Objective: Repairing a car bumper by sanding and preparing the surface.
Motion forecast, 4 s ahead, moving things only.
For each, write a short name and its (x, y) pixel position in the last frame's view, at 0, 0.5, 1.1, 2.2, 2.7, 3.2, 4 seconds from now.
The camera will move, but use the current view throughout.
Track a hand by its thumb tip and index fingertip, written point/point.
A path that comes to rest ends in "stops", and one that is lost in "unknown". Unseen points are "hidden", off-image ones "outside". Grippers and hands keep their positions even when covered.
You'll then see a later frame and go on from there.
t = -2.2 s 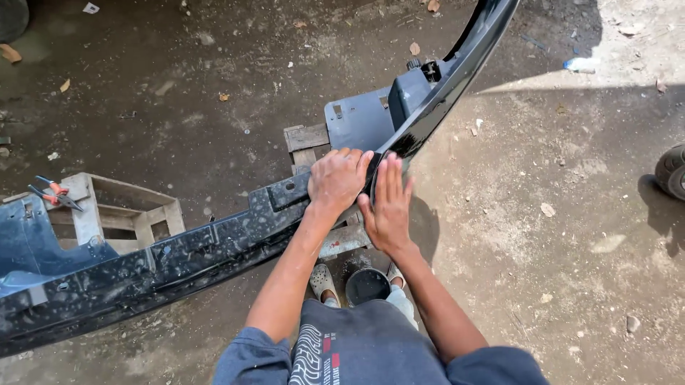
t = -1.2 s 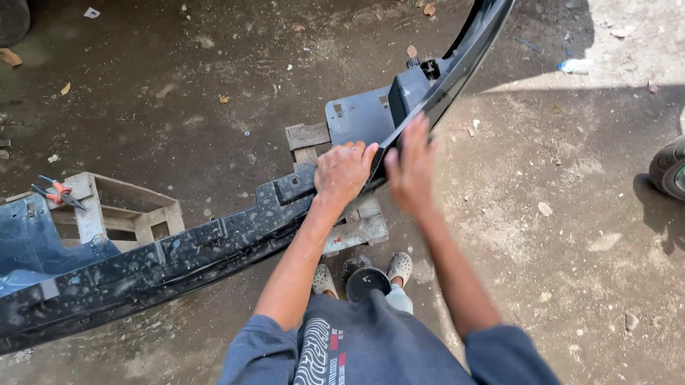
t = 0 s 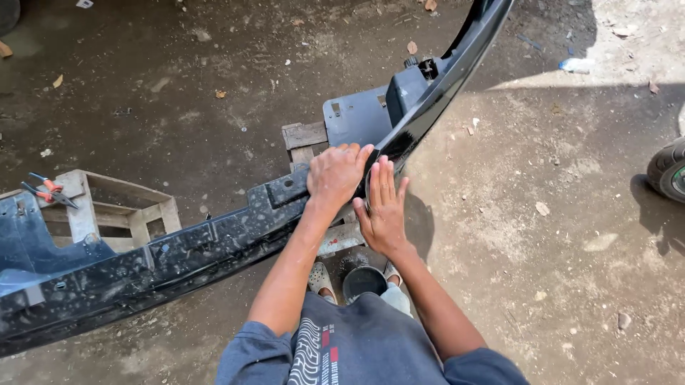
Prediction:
black car bumper: (248, 227) (244, 230) (187, 282) (173, 343) (183, 226) (153, 229) (170, 201)
dark folded sandpaper: (370, 192) (354, 198) (329, 208) (199, 317) (214, 161) (224, 49) (238, 68)
left hand: (371, 149)/(356, 160) (368, 150)/(352, 160) (195, 281)/(197, 279) (149, 321)/(163, 306) (122, 352)/(135, 327) (76, 377)/(90, 341) (79, 363)/(132, 336)
right hand: (365, 190)/(389, 155) (386, 165)/(410, 132) (326, 198)/(310, 188) (179, 305)/(202, 295) unknown

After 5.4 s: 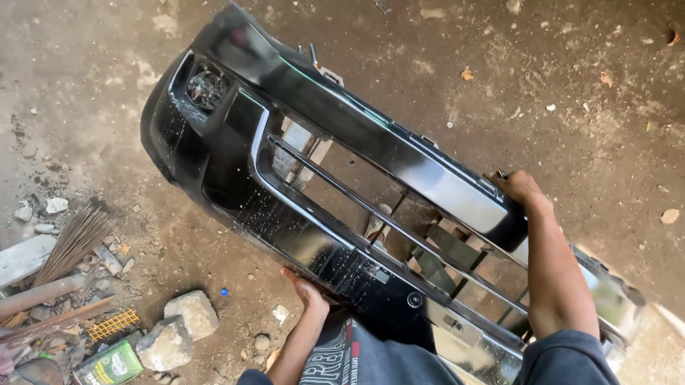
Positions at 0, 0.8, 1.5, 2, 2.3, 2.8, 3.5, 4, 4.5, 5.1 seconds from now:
black car bumper: (391, 219) (394, 225) (410, 212) (374, 234) (349, 224) (350, 223) (366, 231) (392, 226) (398, 219) (396, 241)
dark folded sandpaper: (497, 179) (497, 192) (457, 287) (372, 236) (341, 230) (344, 223) (348, 217) (350, 184) (414, 140) (392, 135)
left hand: (281, 274)/(291, 270) (283, 279)/(316, 282) (320, 249)/(334, 253) (310, 238)/(319, 237) (308, 237)/(315, 234) (301, 243)/(306, 238) (313, 263)/(314, 256) (311, 272)/(315, 264) (278, 297)/(281, 294) (276, 141)/(269, 133)
right hand: (489, 177)/(506, 189) (494, 188)/(503, 198) (468, 265)/(470, 267) (362, 230)/(364, 213) (323, 231)/(327, 208) (335, 226)/(335, 217) (332, 210)/(338, 205) (328, 191)/(352, 192) (398, 132)/(398, 118) (376, 137)/(380, 140)

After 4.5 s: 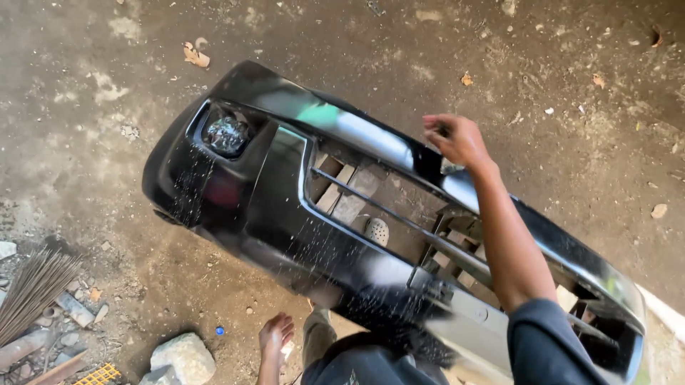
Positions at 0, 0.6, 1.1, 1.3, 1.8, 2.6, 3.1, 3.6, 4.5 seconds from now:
black car bumper: (428, 233) (426, 262) (407, 248) (413, 255) (420, 259) (466, 170) stops
orange-handled long-nose pliers: hidden hidden hidden (371, 125) (373, 129) (391, 100) (520, 326) outside (481, 362)
dark folded sandpaper: (445, 144) (415, 137) hidden hidden hidden (482, 161) (518, 356) outside (473, 382)
left hand: (284, 314)/(285, 309) (300, 158)/(289, 146) (373, 110)/(370, 112) (366, 117)/(364, 117) (377, 111)/(384, 110) (359, 76)/(354, 54) (491, 300)/(484, 278) (556, 340)/(555, 323) (484, 373)/(478, 336)
right hand: (428, 135)/(426, 119) (399, 140)/(400, 142) (422, 133)/(418, 142) (429, 135)/(422, 144) (429, 134)/(426, 147) (480, 138)/(475, 150) (550, 324)/(547, 312) outside (492, 350)/(486, 338)

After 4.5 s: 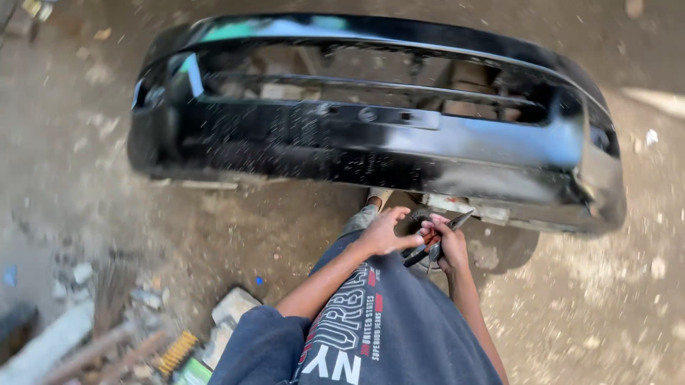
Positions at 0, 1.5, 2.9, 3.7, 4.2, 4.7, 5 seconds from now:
orange-handled long-nose pliers: (433, 237) (113, 245) outside outside outside hidden hidden
dark folded sandpaper: (433, 257) (127, 253) outside outside outside outside outside
left hand: (417, 236)/(406, 211) (131, 251)/(114, 247) outside outside outside outside outside
right hand: (436, 222)/(431, 216) (89, 240)/(111, 240) outside outside outside unknown

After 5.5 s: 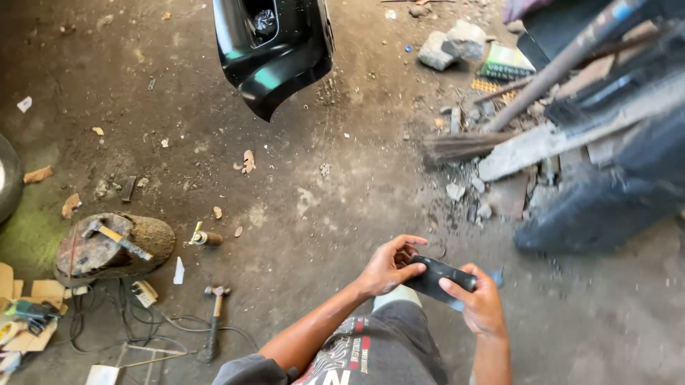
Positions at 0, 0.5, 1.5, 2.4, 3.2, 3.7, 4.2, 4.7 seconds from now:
dark folded sandpaper: (437, 279) (406, 77) outside outside outside outside outside outside
left hand: (424, 272)/(427, 246) (397, 77)/(390, 69) outside outside outside outside outside outside
right hand: (450, 284)/(461, 280) (408, 73)/(414, 74) outside outside outside outside outside outside

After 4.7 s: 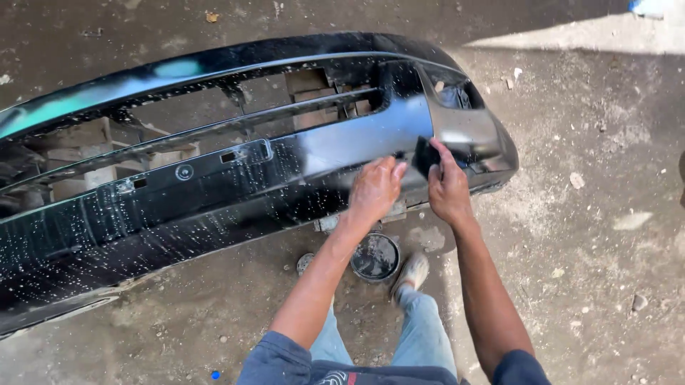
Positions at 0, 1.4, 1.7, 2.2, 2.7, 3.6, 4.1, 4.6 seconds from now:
dark folded sandpaper: (427, 157) (420, 147) hidden hidden hidden hidden (421, 134) hidden
left hand: (400, 165)/(392, 170) (383, 106)/(358, 103) (383, 107)/(357, 104) (380, 106)/(352, 105) (387, 111)/(360, 108) (386, 112)/(359, 111) (385, 110)/(360, 108) (384, 107)/(358, 106)
right hand: (432, 169)/(431, 143) (409, 147)/(409, 107) (405, 132)/(405, 93) (402, 137)/(400, 98) (396, 93)/(399, 63) (403, 112)/(407, 77) (406, 135)/(412, 96) (401, 114)/(404, 77)

